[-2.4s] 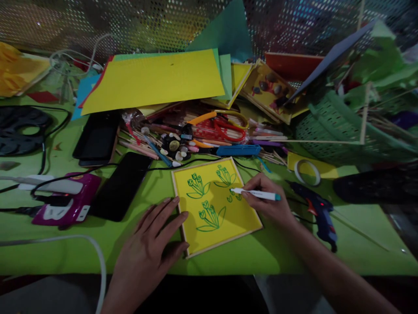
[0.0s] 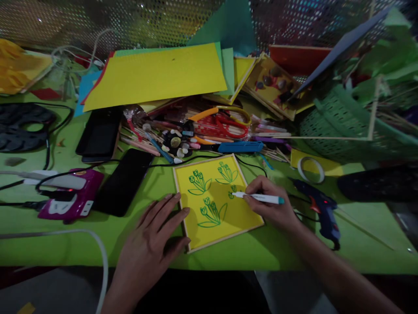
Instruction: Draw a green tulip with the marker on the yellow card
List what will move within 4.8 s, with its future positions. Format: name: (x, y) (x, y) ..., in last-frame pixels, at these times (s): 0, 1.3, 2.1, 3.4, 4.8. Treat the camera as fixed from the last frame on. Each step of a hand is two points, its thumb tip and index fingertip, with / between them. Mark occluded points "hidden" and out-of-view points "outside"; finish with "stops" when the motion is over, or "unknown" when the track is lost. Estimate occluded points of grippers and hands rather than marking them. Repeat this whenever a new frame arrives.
white marker with green end: (258, 197) (259, 196) (258, 197) (271, 190) (267, 197)
right hand: (244, 196)/(249, 197) (244, 195)/(250, 196) (242, 196)/(248, 197) (255, 187)/(263, 188) (250, 197)/(257, 198)

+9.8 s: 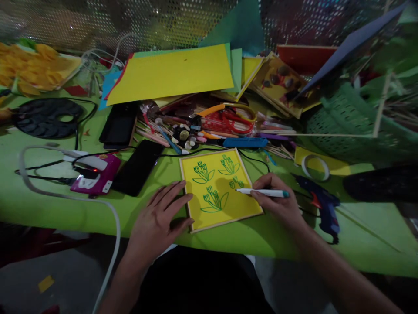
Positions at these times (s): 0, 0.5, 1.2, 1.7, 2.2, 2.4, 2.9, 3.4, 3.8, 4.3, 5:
white marker with green end: (264, 192) (262, 192) (264, 193) (271, 196) (271, 193) (265, 192) (260, 193) (261, 194) (265, 196) (270, 198) (273, 198)
right hand: (250, 191)/(256, 191) (250, 190)/(255, 191) (252, 191)/(257, 194) (257, 196)/(264, 198) (257, 190)/(262, 192) (250, 191)/(256, 192) (247, 191)/(252, 193) (248, 193)/(253, 195) (251, 194)/(257, 196) (254, 197)/(262, 201) (258, 196)/(265, 200)

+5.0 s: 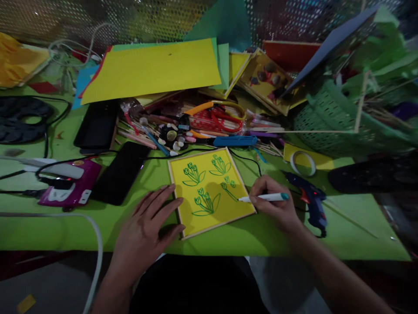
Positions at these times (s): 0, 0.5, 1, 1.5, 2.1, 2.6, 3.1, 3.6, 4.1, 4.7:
white marker with green end: (264, 198) (264, 199) (258, 186) (255, 187) (254, 187) (254, 188) (258, 191) (260, 194) (256, 186) (256, 187)
right hand: (249, 196)/(256, 200) (249, 199)/(255, 202) (245, 186)/(248, 184) (242, 187)/(247, 187) (239, 187)/(244, 186) (241, 188)/(245, 189) (245, 192)/(247, 193) (246, 195)/(253, 198) (243, 185)/(247, 186) (242, 186)/(246, 187)

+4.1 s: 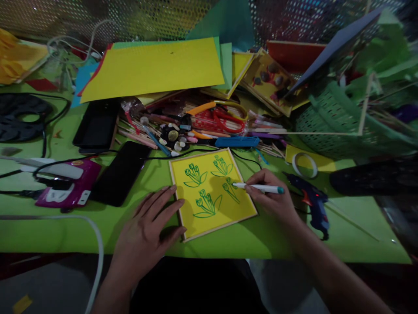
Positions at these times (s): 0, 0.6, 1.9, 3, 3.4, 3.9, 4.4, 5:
white marker with green end: (259, 188) (258, 188) (262, 192) (264, 190) (263, 189) (263, 192) (264, 196) (265, 188)
right hand: (245, 187)/(249, 188) (245, 187)/(248, 188) (247, 193)/(252, 194) (248, 188)/(254, 191) (249, 188)/(253, 191) (249, 191)/(253, 193) (249, 197)/(258, 199) (250, 185)/(257, 189)

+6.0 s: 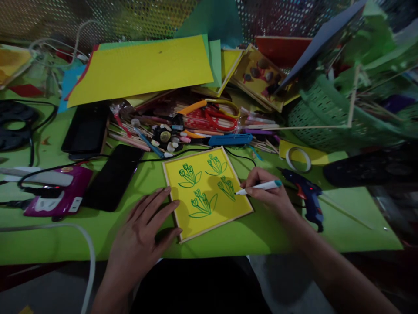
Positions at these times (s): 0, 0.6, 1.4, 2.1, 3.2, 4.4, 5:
white marker with green end: (259, 188) (259, 192) (257, 187) (263, 196) (255, 196) (246, 198) (245, 198)
right hand: (244, 189)/(249, 190) (245, 194)/(251, 195) (245, 189)/(245, 186) (246, 197)/(252, 198) (241, 197)/(245, 200) (233, 202)/(236, 201) (232, 201)/(236, 200)

